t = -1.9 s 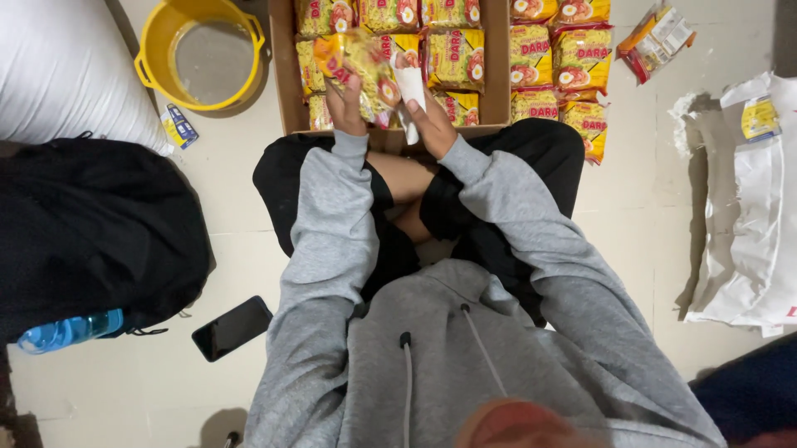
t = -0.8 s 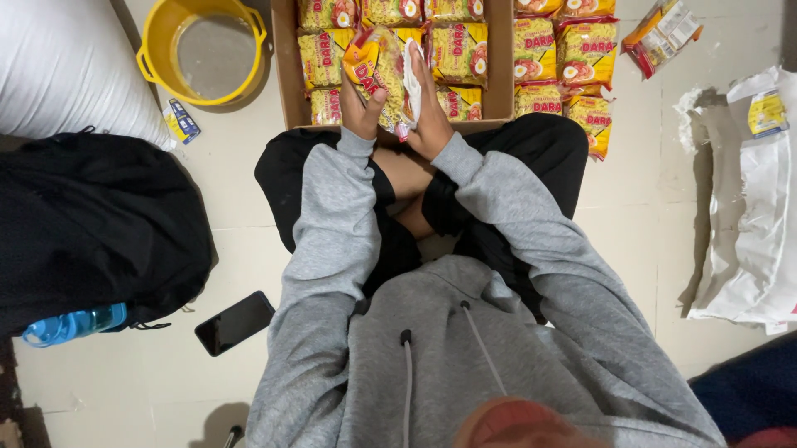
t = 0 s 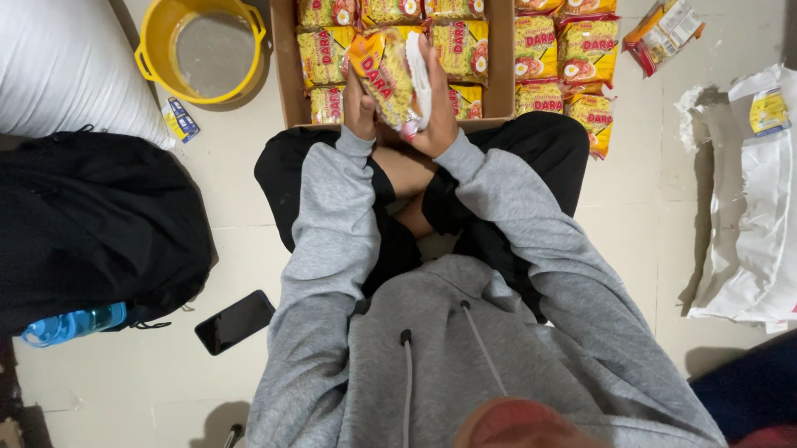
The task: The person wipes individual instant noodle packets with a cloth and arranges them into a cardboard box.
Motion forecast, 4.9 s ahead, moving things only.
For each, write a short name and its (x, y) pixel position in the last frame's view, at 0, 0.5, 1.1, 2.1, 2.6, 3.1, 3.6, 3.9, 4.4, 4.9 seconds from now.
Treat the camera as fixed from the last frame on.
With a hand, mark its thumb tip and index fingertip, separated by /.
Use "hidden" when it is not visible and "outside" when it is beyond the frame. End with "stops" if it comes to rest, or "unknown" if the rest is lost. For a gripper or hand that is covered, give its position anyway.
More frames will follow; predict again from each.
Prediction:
yellow instant noodle packet: (385, 77) (431, 57) (395, 63) (401, 86) (390, 85) (383, 73) (378, 57) (389, 59) (372, 53) (347, 47)
white wiping cloth: (420, 82) (472, 71) (502, 45) (434, 56) (420, 67) (423, 76) (420, 72) (390, 119) (441, 67) (434, 79)
left hand: (365, 100)/(362, 51) (377, 69)/(376, 46) (388, 75)/(371, 59) (372, 74)/(376, 66) (365, 76)/(374, 62) (355, 76)/(359, 56) (333, 69)/(354, 57) (334, 67)/(361, 53) (320, 67)/(336, 41) (302, 69)/(334, 44)
right hand: (391, 115)/(430, 50) (457, 74)/(465, 42) (516, 43)/(511, 38) (425, 81)/(436, 31) (428, 89)/(414, 57) (427, 100)/(400, 68) (422, 102)/(407, 62) (392, 148)/(367, 125) (436, 99)/(439, 56) (443, 88)/(435, 53)

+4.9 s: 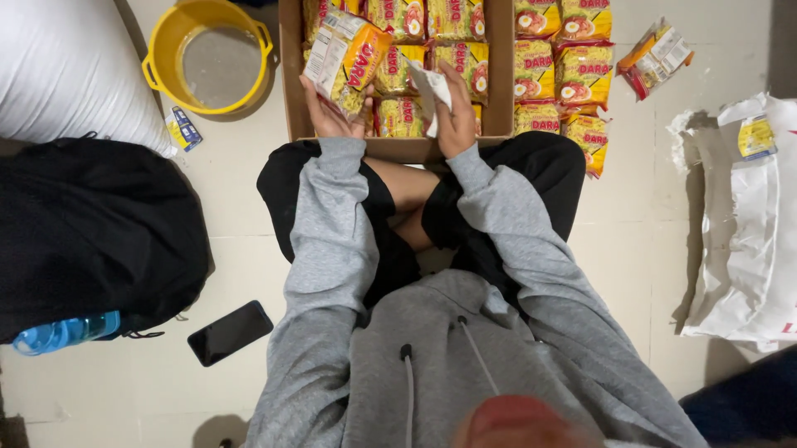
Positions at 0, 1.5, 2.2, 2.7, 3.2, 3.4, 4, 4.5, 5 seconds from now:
yellow instant noodle packet: (346, 61) (385, 65) (399, 85) (412, 93) (411, 96) (417, 83) (407, 95) (392, 59) (377, 69)
white wiping cloth: (431, 95) (457, 59) (416, 86) (444, 56) (438, 70) (465, 64) (435, 63) (425, 89) (420, 92)
left hand: (302, 81)/(334, 57) (402, 102)/(361, 58) (401, 115)/(368, 60) (409, 127)/(376, 57) (423, 123)/(377, 59) (413, 119)/(369, 55) (417, 120)/(374, 56) (396, 91)/(341, 43) (384, 79)/(349, 24)
right hand: (439, 103)/(432, 70) (464, 91)/(465, 68) (409, 121)/(388, 100) (461, 100)/(447, 50) (440, 110)/(415, 71) (471, 79)/(489, 39) (428, 99)/(415, 69) (437, 114)/(431, 72) (437, 114)/(427, 74)

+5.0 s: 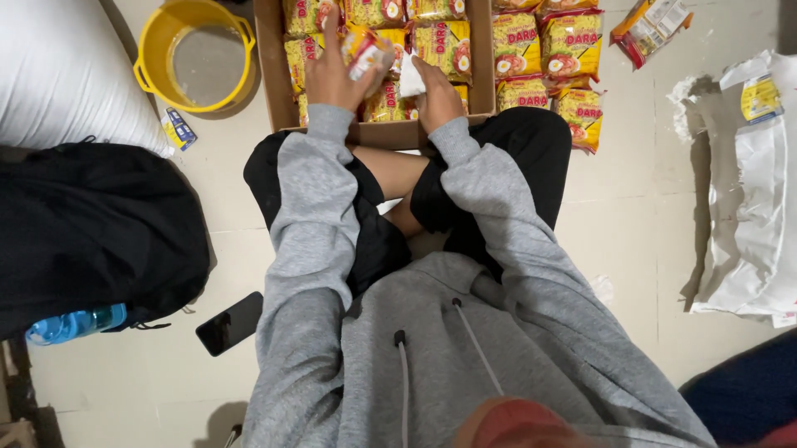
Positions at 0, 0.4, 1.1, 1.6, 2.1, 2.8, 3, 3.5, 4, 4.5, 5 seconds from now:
yellow instant noodle packet: (365, 55) (372, 69) (382, 71) (381, 76) (376, 77) (376, 73) (376, 72) (376, 70) (376, 72) (379, 80) hidden
white wiping cloth: (411, 76) (424, 52) (431, 41) (386, 80) (400, 60) (382, 70) (378, 64) (389, 52) (378, 46) (386, 54) (384, 56)
left hand: (373, 65)/(332, 10) (380, 80)/(332, 25) (390, 94)/(346, 36) (371, 103)/(362, 40) (387, 98)/(355, 39) (384, 91)/(343, 34) (385, 89)/(336, 39) (388, 85)/(337, 43) (386, 87)/(341, 39) (391, 98)/(345, 43) (361, 98)/(346, 42)
right hand: (430, 98)/(417, 57) (439, 79)/(446, 28) (443, 68)/(452, 24) (392, 115)/(362, 100) (416, 96)/(394, 66) (367, 100)/(345, 72) (366, 85)/(358, 74) (396, 56)/(389, 44) (386, 66)/(375, 54) (390, 106)/(357, 65) (381, 80)/(363, 47)

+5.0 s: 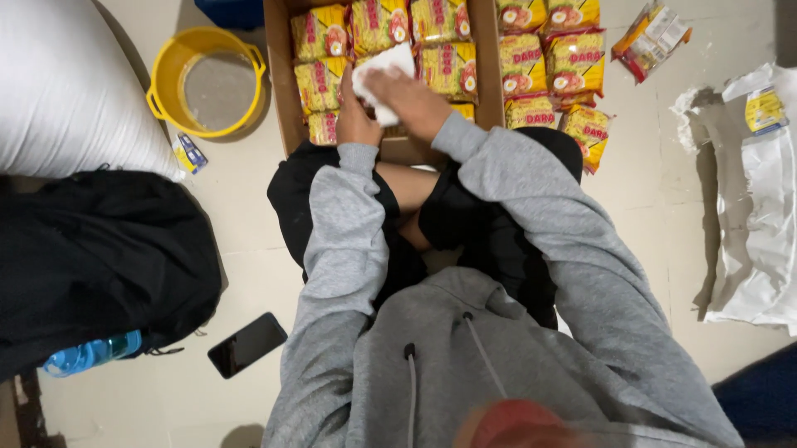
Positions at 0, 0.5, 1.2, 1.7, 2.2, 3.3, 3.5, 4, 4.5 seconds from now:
yellow instant noodle packet: hidden hidden (377, 94) (381, 87) hidden (377, 96) (388, 79) stops
white wiping cloth: (384, 80) (380, 86) (394, 74) (402, 60) (384, 86) (391, 77) (412, 54) (438, 50) (438, 52)
left hand: (363, 120)/(347, 68) (363, 98)/(350, 66) (391, 107)/(350, 66) (399, 99)/(349, 65) (363, 102)/(353, 68) (376, 111)/(359, 75) (399, 100)/(362, 70) stops
right hand: (382, 102)/(363, 73) (377, 125)/(349, 103) (404, 88)/(375, 63) (419, 70)/(405, 40) (400, 112)/(356, 98) (401, 102)/(362, 86) (419, 68)/(417, 39) (455, 46)/(455, 28) (456, 43)/(449, 36)

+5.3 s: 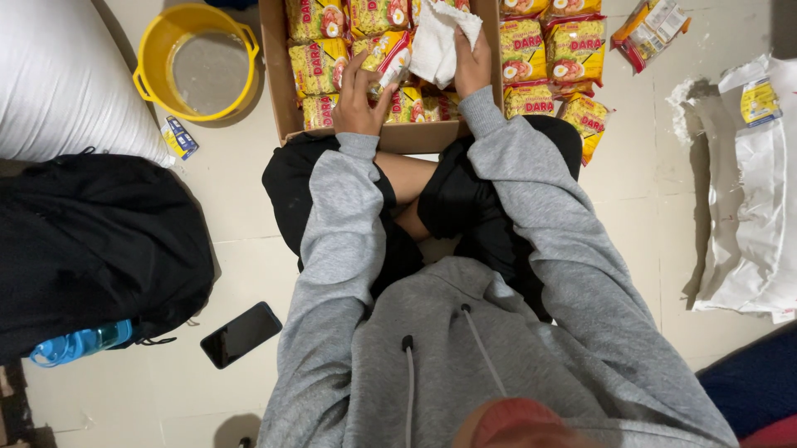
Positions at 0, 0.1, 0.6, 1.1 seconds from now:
left hand: (395, 82)/(376, 77) (396, 82)/(376, 78) (393, 82)/(371, 92) (392, 81)/(371, 95)

